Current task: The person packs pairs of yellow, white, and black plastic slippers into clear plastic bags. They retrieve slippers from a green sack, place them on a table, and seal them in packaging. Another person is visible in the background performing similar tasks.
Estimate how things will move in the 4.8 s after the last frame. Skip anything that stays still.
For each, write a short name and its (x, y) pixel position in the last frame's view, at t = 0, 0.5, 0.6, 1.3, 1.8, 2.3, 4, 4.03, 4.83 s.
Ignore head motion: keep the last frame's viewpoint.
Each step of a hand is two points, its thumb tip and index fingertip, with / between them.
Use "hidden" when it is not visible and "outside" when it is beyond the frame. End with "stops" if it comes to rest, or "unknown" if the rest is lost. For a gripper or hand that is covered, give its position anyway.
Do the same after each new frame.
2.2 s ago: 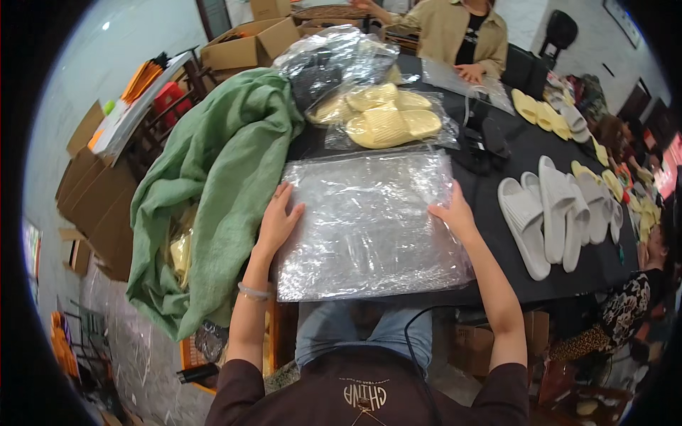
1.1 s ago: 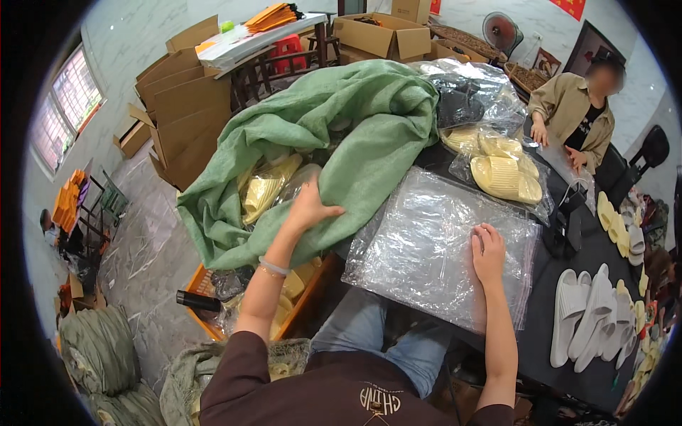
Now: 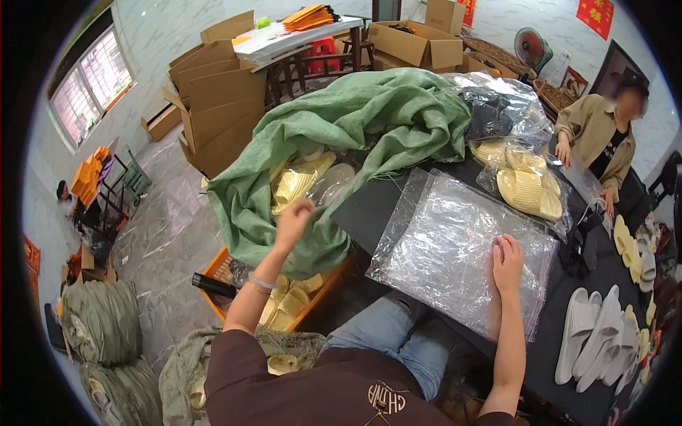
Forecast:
pair of yellow slippers: (302, 180) (301, 173) (303, 169) (455, 127) (478, 228) (486, 248) (471, 249) (471, 248) (477, 247)
clear plastic bag: (302, 179) (304, 174) (307, 171) (466, 123) (481, 234) (487, 252) (470, 253) stops
left hand: (306, 216)/(311, 207) (282, 204)/(277, 193) (283, 195)/(278, 188) (371, 177)/(363, 165) (406, 244)/(410, 218) (392, 260)/(407, 239) (421, 173)/(420, 169) (419, 175)/(416, 171) (393, 263)/(389, 254)
right hand: (497, 250)/(500, 240) (496, 249)/(499, 239) (497, 250)/(501, 239) (513, 242)/(511, 233) (533, 258)/(541, 244) (539, 295)/(558, 273) (545, 251)/(556, 239) (546, 252)/(556, 241) (544, 274)/(538, 265)

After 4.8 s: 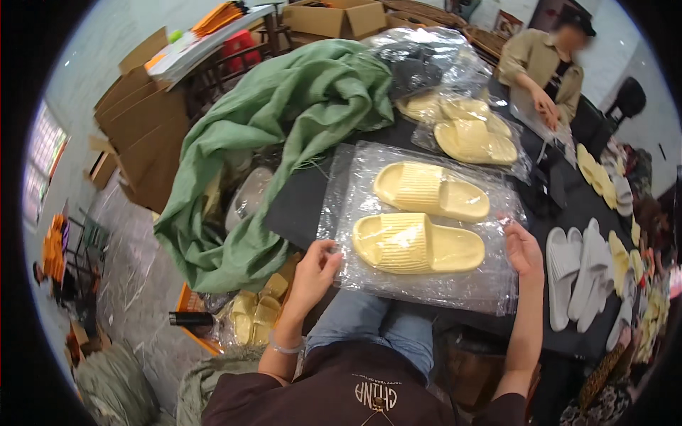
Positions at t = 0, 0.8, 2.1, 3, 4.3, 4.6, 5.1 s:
pair of yellow slippers: (424, 218) (428, 218) (553, 187) (406, 222) (474, 233) (469, 223) (438, 212)
clear plastic bag: (424, 226) (426, 229) (432, 206) (457, 231) (416, 226) (417, 228) (417, 232)
left hand: (338, 256)/(332, 246) (360, 229)/(362, 202) (357, 191)/(352, 203) (357, 221)/(355, 205) (358, 213)/(352, 185) (378, 196)/(383, 169) (374, 203)/(367, 159)
right hand: (511, 225)/(502, 217) (429, 224)/(429, 212) (569, 191)/(563, 178) (390, 212)/(405, 205) (472, 220)/(485, 213) (468, 213)/(475, 206) (434, 201)/(441, 199)

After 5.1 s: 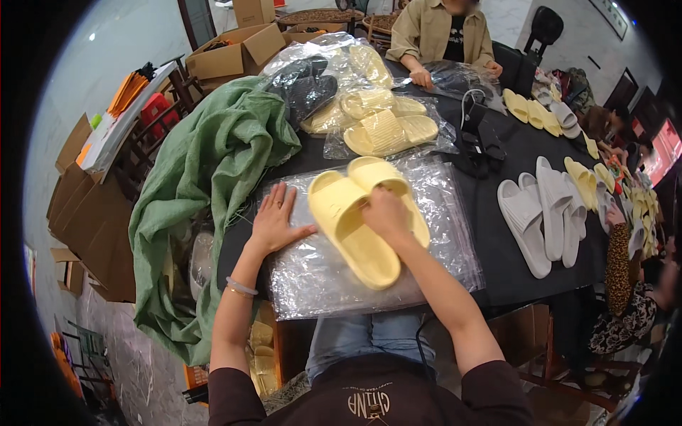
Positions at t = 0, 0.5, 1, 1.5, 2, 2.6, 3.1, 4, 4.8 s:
pair of yellow slippers: (368, 218) (407, 209) (498, 243) (546, 232) (561, 208) (567, 212) stops
pair of light grey slippers: (201, 261) (201, 261) (201, 261) (201, 261) (201, 261) (201, 261) (201, 261) (158, 272) (347, 239)
clear plastic bag: (201, 261) (201, 261) (201, 261) (201, 261) (201, 261) (201, 261) (201, 261) (163, 273) (354, 237)
left hand: (310, 229)/(290, 188) (328, 249)/(309, 218) (335, 260)/(317, 230) (334, 261)/(317, 230) (338, 260)/(319, 231) (343, 257)/(323, 227) (192, 273)/(186, 268) (123, 286)/(114, 282) (267, 202)/(257, 197)
right hand: (366, 205)/(373, 201) (404, 197)/(415, 187) (511, 239)/(515, 230) (547, 237)/(556, 224) (566, 211)/(575, 203) (407, 205)/(398, 191) (359, 237)/(350, 224) (355, 239)/(345, 225) (439, 180)/(437, 163)

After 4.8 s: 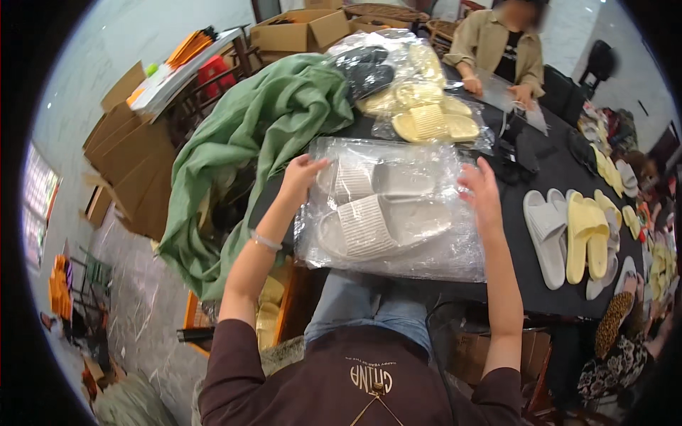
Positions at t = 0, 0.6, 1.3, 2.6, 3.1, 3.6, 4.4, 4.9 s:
pair of light grey slippers: (382, 208) (387, 205) (389, 202) (385, 215) (461, 202) (386, 164) (429, 208) (445, 210)
clear plastic bag: (388, 208) (396, 208) (397, 207) (394, 209) (395, 210) (350, 243) (393, 216) (394, 211)
left hand: (317, 160)/(309, 155) (324, 249)/(318, 253) (316, 248)/(310, 244) (324, 157)/(315, 140) (345, 199)/(336, 175) (326, 179)/(331, 165) (337, 172)/(335, 154) (329, 174)/(331, 158)
right hand: (473, 172)/(474, 159) (458, 198)/(454, 202) (469, 209)/(464, 208) (391, 216)/(385, 200) (465, 205)/(464, 200) (421, 148)/(420, 141) (434, 195)/(443, 195) (450, 197)/(460, 198)

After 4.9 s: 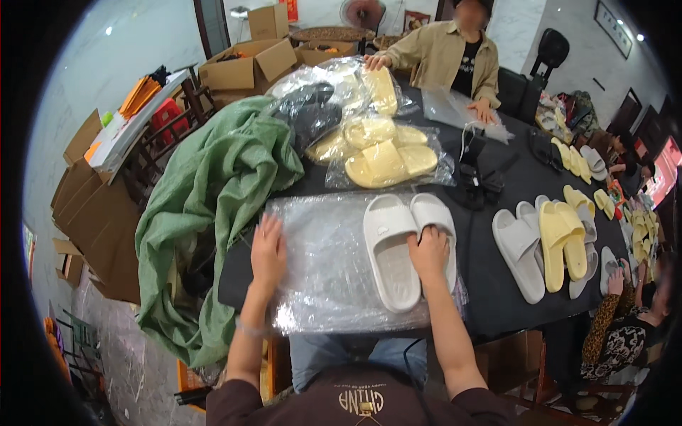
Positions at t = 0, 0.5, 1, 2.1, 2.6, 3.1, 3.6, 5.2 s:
left hand: (284, 238)/(282, 222) (316, 290)/(306, 269) unknown

